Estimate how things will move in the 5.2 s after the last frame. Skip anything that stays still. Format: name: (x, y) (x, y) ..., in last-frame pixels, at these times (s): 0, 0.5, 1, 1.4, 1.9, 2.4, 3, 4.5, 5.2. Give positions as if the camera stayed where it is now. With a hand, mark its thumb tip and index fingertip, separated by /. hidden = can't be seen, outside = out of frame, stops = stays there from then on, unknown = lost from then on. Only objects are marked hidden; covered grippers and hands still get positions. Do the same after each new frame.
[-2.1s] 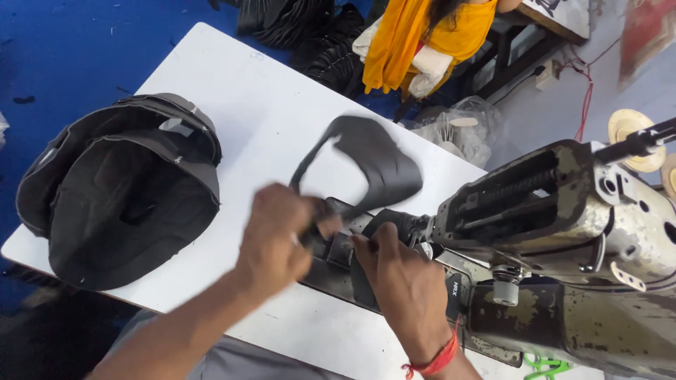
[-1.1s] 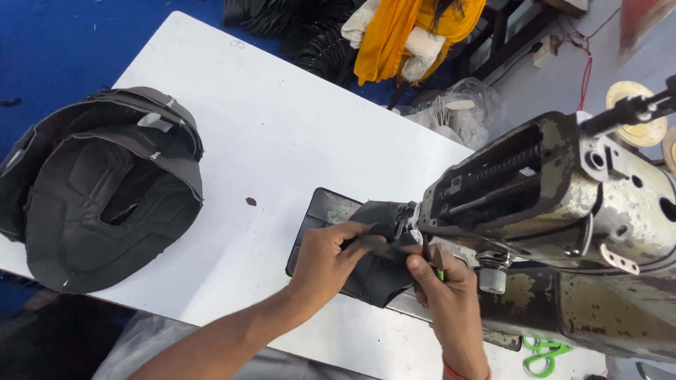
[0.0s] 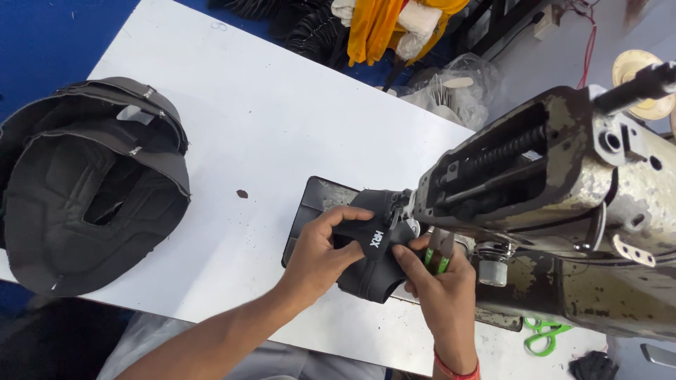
black shoe upper: (372, 247) (371, 246) (369, 245) (370, 242) (369, 242) (368, 243) (369, 243) (368, 221) (367, 201)
green-handled thread snips: (438, 251) (439, 252) (440, 250) (441, 254) (445, 255) (445, 254) (440, 261) (385, 317) (417, 278)
left hand: (371, 243)/(372, 219) (350, 241)/(361, 215) (371, 236)/(377, 221) (376, 241)/(377, 216) (372, 240)/(368, 209) (370, 235)/(371, 213) (371, 238)/(367, 208) (371, 242)/(354, 184) (372, 225)/(360, 181)
right hand: (401, 251)/(411, 250) (403, 253)/(405, 247) (404, 253)/(404, 247) (409, 253)/(409, 250) (419, 248)/(417, 244) (406, 251)/(407, 242) (404, 252)/(410, 237) (361, 291)/(384, 263) (396, 250)/(404, 224)

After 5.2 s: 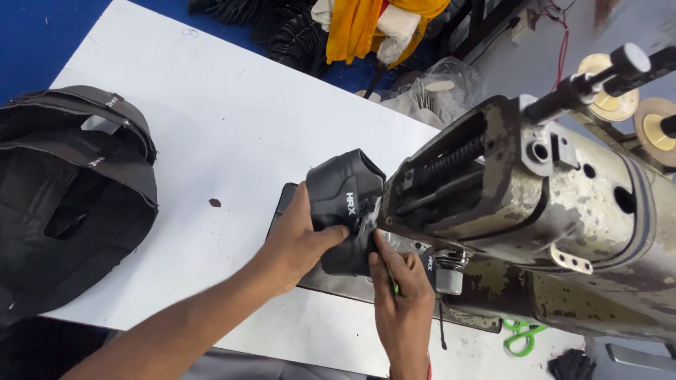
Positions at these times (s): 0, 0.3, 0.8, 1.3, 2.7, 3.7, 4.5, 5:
black shoe upper: (343, 209) (346, 211) (335, 218) (321, 250) (338, 242) (344, 205) (349, 203) (349, 203)
black shoe upper: (63, 227) (63, 227) (63, 227) (63, 227) (63, 227) (63, 227) (79, 233) (183, 315)
green-handled thread snips: (395, 285) (390, 290) (400, 297) (367, 309) hidden (385, 327) hidden hidden
left hand: (348, 234)/(337, 189) (345, 232)/(329, 188) (329, 238)/(313, 249) (348, 220)/(356, 180) (349, 234)/(363, 194) (376, 188)/(380, 173) (28, 257)/outside (127, 265)/(109, 233)
right hand: (374, 258)/(381, 232) (370, 263)/(377, 236) (375, 266)/(385, 241) (364, 281)/(361, 255) (385, 259)/(378, 241) (376, 307)/(378, 294) (442, 272)/(453, 278) (388, 326)/(389, 314)

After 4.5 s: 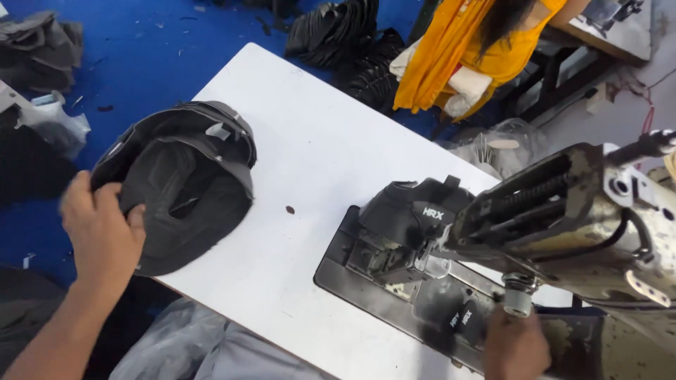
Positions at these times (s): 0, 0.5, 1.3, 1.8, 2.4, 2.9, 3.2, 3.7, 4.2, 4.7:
black shoe upper: (185, 203) (259, 282) (334, 328) outside (420, 375) (416, 372) (418, 370) (415, 373) (407, 369) (408, 367)
green-handled thread snips: hidden hidden (448, 365) outside outside outside outside outside (489, 376) (488, 373)
black HRX logo patch: hidden (411, 349) (426, 358) outside outside outside outside outside outside (414, 379)
left hand: (147, 213)/(116, 193) (231, 229)/(223, 201) outside/(331, 360) outside/(442, 373) outside/(421, 345) outside/(426, 365) outside/(428, 362) (432, 367)/(423, 347) (427, 365)/(418, 345) (426, 360)/(416, 346)
right hand: (491, 307)/(502, 317) (429, 349)/(431, 338) (431, 362)/(440, 358) outside outside outside/(468, 375) outside/(469, 374) (451, 379)/(473, 332) (432, 375)/(463, 354) (430, 374)/(461, 360)

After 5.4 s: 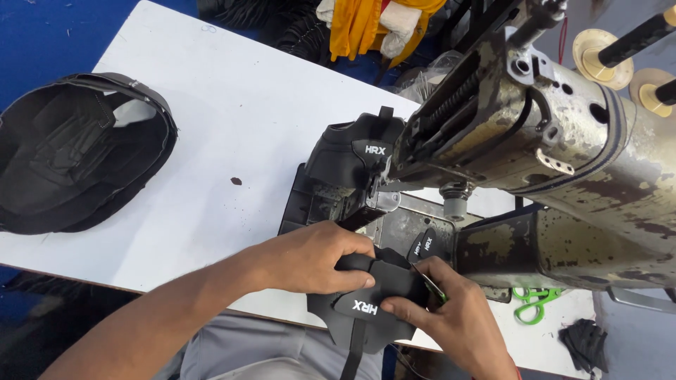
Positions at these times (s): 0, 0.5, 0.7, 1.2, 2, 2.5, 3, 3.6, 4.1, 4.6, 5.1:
black shoe upper: (364, 299) (348, 271) (349, 246) (353, 220) (351, 212) (346, 210) (352, 206) (355, 200) (354, 192) (342, 185) (338, 180)
green-handled thread snips: (433, 287) (413, 259) (413, 235) (416, 207) (408, 207) (403, 208) (411, 206) (408, 221) stops
black HRX logo patch: (365, 307) (350, 278) (352, 250) (356, 222) (354, 211) (344, 200) (350, 191) (350, 179) (350, 173) (343, 175) (345, 177)
left hand: (369, 285)/(366, 274) (354, 248)/(347, 246) (355, 220)/(350, 220) (357, 194)/(353, 201) (343, 201)/(355, 187) (334, 187)/(353, 162) (362, 194)/(356, 166) (354, 187)/(356, 151) (354, 182)/(356, 153) (347, 188)/(331, 154) (348, 195)/(330, 159)
right hand: (381, 302)/(411, 276) (369, 274)/(397, 244) (372, 247)/(397, 216) (380, 223)/(397, 203) (377, 211)/(389, 203) (365, 217)/(374, 200) (371, 206)/(389, 198) (390, 211)/(397, 216) (411, 207)/(400, 188) (386, 206)/(394, 199) (391, 208)/(394, 194)

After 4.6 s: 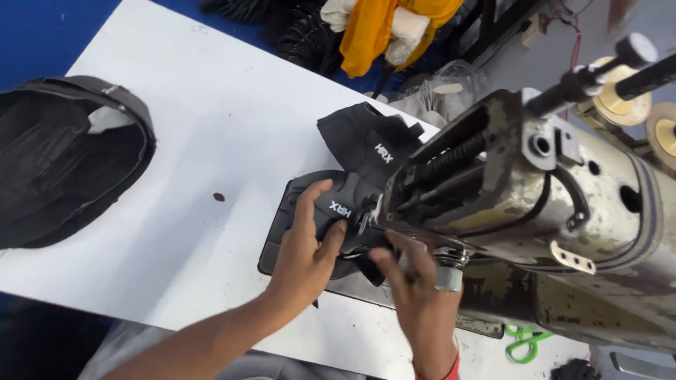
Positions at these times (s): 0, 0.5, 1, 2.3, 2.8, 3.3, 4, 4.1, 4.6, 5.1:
black shoe upper: (368, 141) (368, 141) (368, 141) (263, 135) (287, 61) (307, 27) hidden hidden hidden hidden
black shoe upper: (338, 222) (334, 217) (333, 225) (315, 261) (323, 262) (348, 257) stops
green-handled thread snips: (405, 268) (405, 271) hidden hidden hidden (443, 288) (405, 265) (410, 265) (414, 261) (416, 257)
black HRX logo patch: (340, 210) (342, 214) (340, 220) hidden hidden (353, 248) (355, 246) (355, 248) (356, 243) (353, 242)
left hand: (343, 226)/(329, 185) (344, 236)/(327, 193) (316, 196)/(310, 187) (257, 211)/(254, 205) (223, 170)/(212, 140) (330, 286)/(348, 219) (346, 241)/(338, 232) (347, 248)/(340, 230) (347, 247)/(345, 224) (348, 244)/(344, 223)
right hand: (384, 248)/(393, 240) (389, 251)/(393, 236) (392, 252)/(400, 237) (304, 230)/(338, 228) (311, 235)/(338, 236) (415, 289)/(411, 266) (366, 266)/(381, 269) (372, 262)/(386, 268) (385, 253)/(394, 261) (387, 253)/(393, 254)

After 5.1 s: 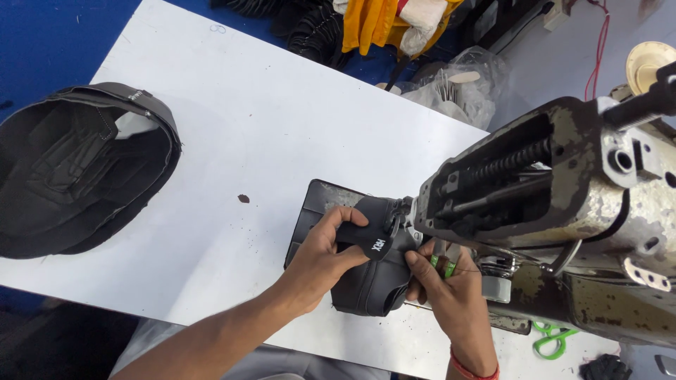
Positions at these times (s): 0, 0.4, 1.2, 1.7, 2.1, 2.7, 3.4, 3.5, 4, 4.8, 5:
black shoe upper: (372, 258) (373, 258) (373, 257) (378, 258) (375, 255) (372, 251) (374, 242) (373, 240) stops
green-handled thread snips: (444, 260) (443, 261) (439, 258) (454, 313) (443, 260) (439, 258) (439, 253) (439, 252) (441, 253) (408, 302) (410, 293)
black HRX logo patch: (377, 246) (378, 247) (376, 245) (375, 249) (376, 247) (379, 248) (378, 239) (377, 237) (380, 230) (377, 236) (377, 228)
left hand: (374, 249)/(368, 226) (377, 250)/(369, 228) (378, 250)/(365, 227) (380, 256)/(364, 227) (380, 254)/(364, 227) (368, 223)/(382, 226) (377, 228)/(379, 220) (378, 222)/(380, 216) (378, 240)/(384, 215) (373, 257)/(374, 200) (375, 252)/(374, 199)
right hand: (413, 256)/(418, 257) (414, 258)/(418, 253) (409, 258)/(419, 253) (454, 255)/(437, 249) (406, 256)/(416, 245) (399, 251)/(413, 232) (401, 238)/(413, 237) (402, 236)/(416, 240) (410, 234)/(416, 240) (376, 280)/(406, 240) (380, 274)/(410, 232)

